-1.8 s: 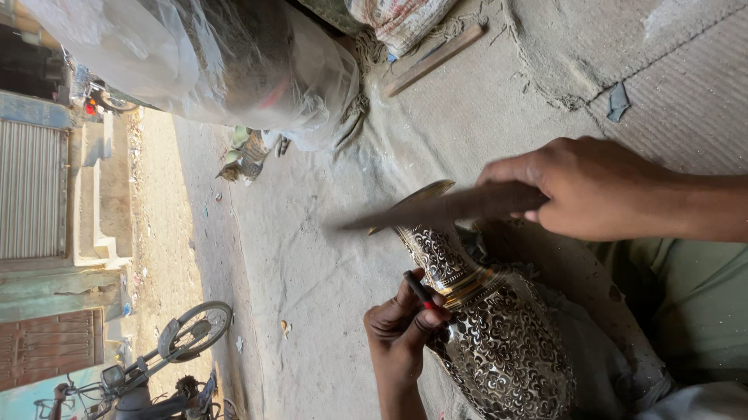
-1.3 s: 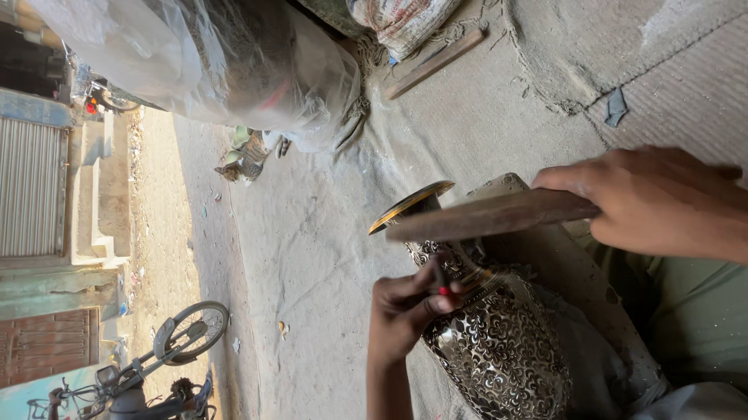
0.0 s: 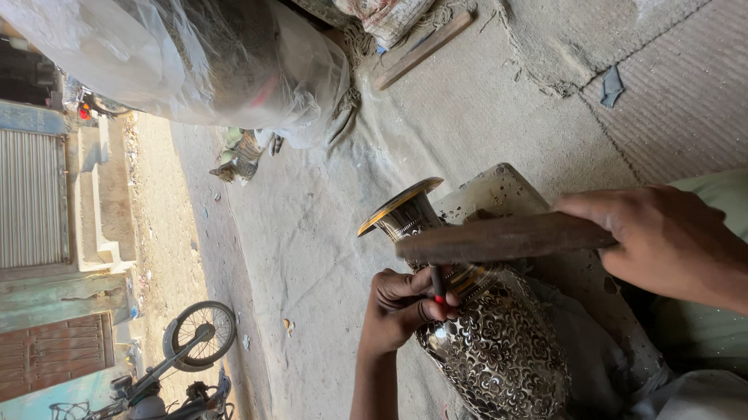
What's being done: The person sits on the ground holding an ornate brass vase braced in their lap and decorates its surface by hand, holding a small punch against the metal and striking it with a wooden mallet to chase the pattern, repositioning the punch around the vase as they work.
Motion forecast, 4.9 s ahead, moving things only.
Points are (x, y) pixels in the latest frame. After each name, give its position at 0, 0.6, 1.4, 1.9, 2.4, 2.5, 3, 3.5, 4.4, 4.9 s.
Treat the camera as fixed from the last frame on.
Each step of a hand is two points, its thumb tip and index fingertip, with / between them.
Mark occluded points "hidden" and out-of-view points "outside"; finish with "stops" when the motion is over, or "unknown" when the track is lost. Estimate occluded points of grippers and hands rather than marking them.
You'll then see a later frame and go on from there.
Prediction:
wooden mallet stick: (532, 234) (540, 240) (542, 237) (539, 230) (544, 196) (557, 172) (600, 280) (696, 265) (642, 297) (746, 273)
small metal punch with red band: (438, 288) (440, 290) (441, 288) (445, 281) (441, 284) (444, 284) (458, 319) (481, 318) (475, 326) (485, 327)
left hand: (444, 306)/(446, 276) (443, 307)/(449, 279) (443, 307)/(449, 274) (448, 302)/(449, 265) (448, 306)/(446, 272) (450, 307)/(444, 268) (452, 326)/(454, 307) (465, 326)/(477, 310) (468, 332)/(483, 318) (466, 342)/(487, 318)
right hand: (605, 249)/(585, 223) (606, 238)/(580, 219) (605, 236)/(569, 202) (614, 233)/(573, 204) (596, 226)/(570, 198) (604, 230)/(593, 199) (656, 324)/(641, 272) (658, 300)/(659, 288) (695, 311)/(674, 282) (706, 300)/(711, 279)

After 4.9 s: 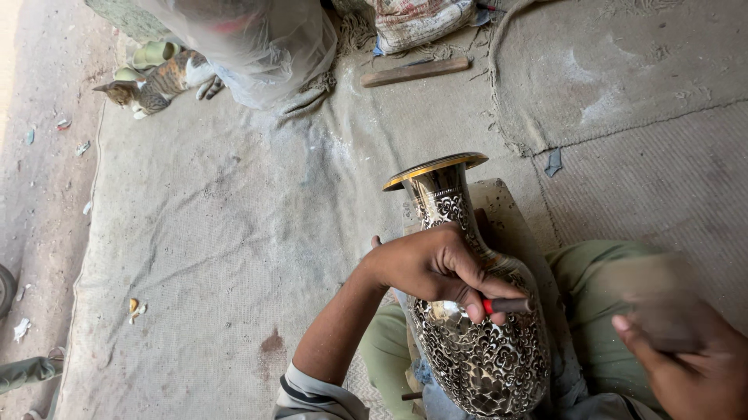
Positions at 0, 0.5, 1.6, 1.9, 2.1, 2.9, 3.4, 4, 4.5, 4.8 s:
wooden mallet stick: (660, 306) (701, 322) (653, 292) (722, 338) (602, 286) (565, 274) (543, 272) (550, 293) (607, 256) (559, 308)
small metal punch with red band: (505, 306) (505, 307) (515, 305) (511, 306) (490, 279) (461, 277) (480, 300) (464, 306) (450, 305) (458, 312)
left hand: (475, 320)/(513, 296) (475, 319)/(514, 299) (483, 319)/(533, 294) (476, 315)/(528, 295) (468, 285)/(496, 259) (458, 297)/(464, 262) (474, 322)/(497, 278) (453, 312)/(480, 293) (442, 315)/(465, 292) (441, 316)/(473, 302)
right hand: (628, 323)/(636, 307) (633, 319)/(646, 301) (625, 308)/(646, 276) (618, 314)/(634, 303) (593, 334)/(594, 299) (556, 340)/(571, 296) (593, 315)/(584, 273) (600, 313)/(595, 290) (590, 319)/(610, 311) (613, 322)/(607, 302)

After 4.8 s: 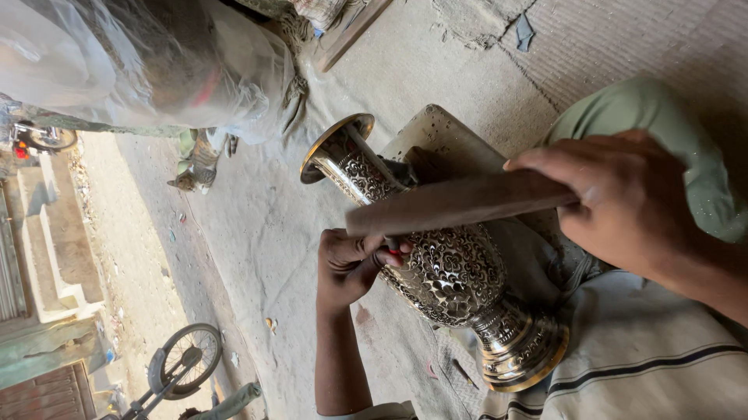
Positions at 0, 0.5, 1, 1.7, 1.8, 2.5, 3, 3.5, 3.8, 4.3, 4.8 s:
wooden mallet stick: (485, 198) (498, 193) (482, 203) (497, 199) (520, 172) (612, 120) (543, 136) (478, 197) (502, 135) (462, 203) (529, 146)
small metal punch with red band: (392, 244) (391, 246) (392, 246) (402, 242) (402, 242) (415, 239) (407, 234) (404, 241) (402, 237) (404, 245) (407, 238)
left hand: (391, 251)/(387, 233) (394, 257)/(398, 230) (390, 248)/(391, 235) (399, 257)/(406, 226) (387, 262)/(406, 221) (391, 257)/(417, 219) (393, 253)/(408, 214) (395, 245)/(410, 224) (398, 254)/(408, 219) (394, 254)/(406, 233) (392, 253)/(414, 222)
right hand: (548, 186)/(523, 172) (548, 194)/(531, 176) (552, 199)/(527, 181) (562, 193)/(544, 175) (551, 196)/(548, 170) (542, 187)/(549, 161) (538, 193)/(543, 181) (546, 196)/(526, 174) (513, 193)/(535, 192) (529, 189)/(511, 176) (514, 204)/(531, 196)

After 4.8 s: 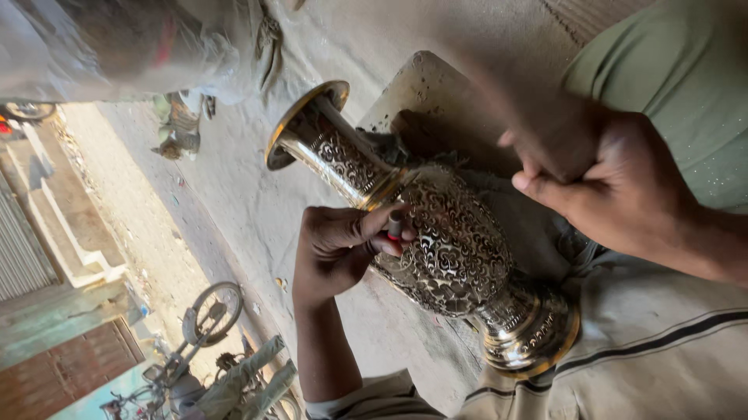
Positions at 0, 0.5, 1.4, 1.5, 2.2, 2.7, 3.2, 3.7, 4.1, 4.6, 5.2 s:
wooden mallet stick: (538, 111) (489, 148) (404, 107) (330, 85) (375, 168) (339, 172) (356, 164) (375, 159) (375, 163) (369, 131) (386, 100)
small metal punch with red band: (395, 228) (372, 191) (365, 235) (366, 237) (381, 232) (370, 235) (370, 235) (369, 233) (370, 232) (368, 224) (363, 216)
left hand: (380, 244)/(401, 211) (378, 217)/(375, 181) (384, 245)/(332, 227) (388, 236)/(331, 229) (386, 236)/(343, 222) (387, 235)/(343, 223) (385, 235)/(345, 219) (384, 235)/(352, 222) (386, 233)/(357, 217) (386, 231)/(346, 212) (382, 223)/(340, 201)
right hand: (519, 184)/(539, 177) (562, 179)/(549, 159) (473, 74)/(420, 71) (415, 116)/(397, 104) (400, 110)/(360, 123) (429, 118)/(382, 129) (437, 84)/(392, 119) (424, 96)/(399, 119) (414, 102)/(394, 119) (453, 82)/(410, 97) (460, 53)/(401, 61)

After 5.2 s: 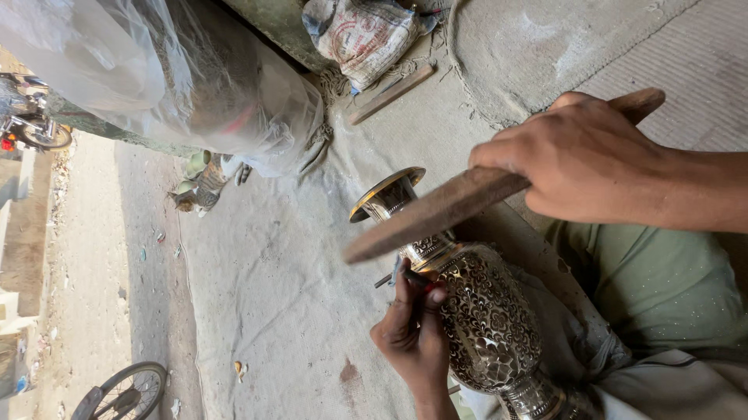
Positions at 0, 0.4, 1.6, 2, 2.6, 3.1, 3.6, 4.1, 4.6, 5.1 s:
wooden mallet stick: (467, 195) (443, 187) (439, 203) (416, 187) (442, 211) (436, 202) (458, 205) (559, 256) (510, 252) (523, 247)
small metal punch with red band: (421, 281) (426, 280) (418, 277) (417, 276) (424, 275) (425, 272) (423, 273) (470, 317) (476, 316) (461, 322)
left hand: (433, 293)/(406, 263) (442, 293)/(418, 263) (434, 282)/(402, 258) (433, 283)/(403, 259) (434, 281)/(418, 261) (438, 282)/(409, 258) (434, 282)/(412, 261) (475, 335)/(459, 302) (468, 336)/(468, 296) (465, 337)/(447, 303)
right hand: (531, 177)/(485, 173) (494, 198)/(477, 189) (475, 164)/(456, 187) (479, 179)/(463, 177) (480, 170)/(443, 183) (487, 184)/(429, 185) (530, 183)/(487, 175) (635, 265)/(590, 235) (575, 235)/(543, 234) (592, 239)/(543, 220)

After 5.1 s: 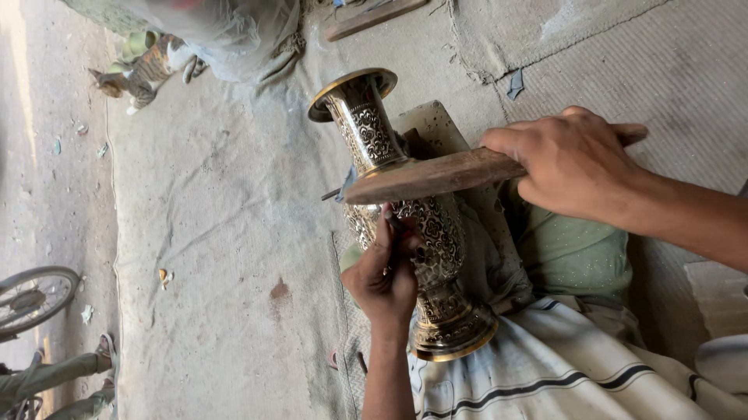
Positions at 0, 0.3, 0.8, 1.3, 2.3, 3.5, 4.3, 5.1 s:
wooden mallet stick: (467, 170) (434, 145) (419, 169) (418, 176) (369, 175) (377, 187) (406, 194) (421, 183)
small metal punch with red band: (396, 226) (389, 228) (383, 231) (383, 233) (387, 235) (384, 252) (385, 248) (387, 241)
left hand: (396, 244)/(387, 204) (393, 245)/(379, 210) (385, 243)/(370, 216) (389, 242)/(367, 218) (388, 250)/(371, 219) (392, 258)/(367, 233) (392, 254)/(359, 236) (388, 248)/(371, 224)
right hand: (529, 171)/(492, 146) (476, 156)/(453, 140) (475, 138)/(451, 146) (472, 138)/(453, 154) (473, 166)/(443, 149) (462, 145)/(427, 153) (475, 144)/(436, 143) (472, 144)/(464, 153)

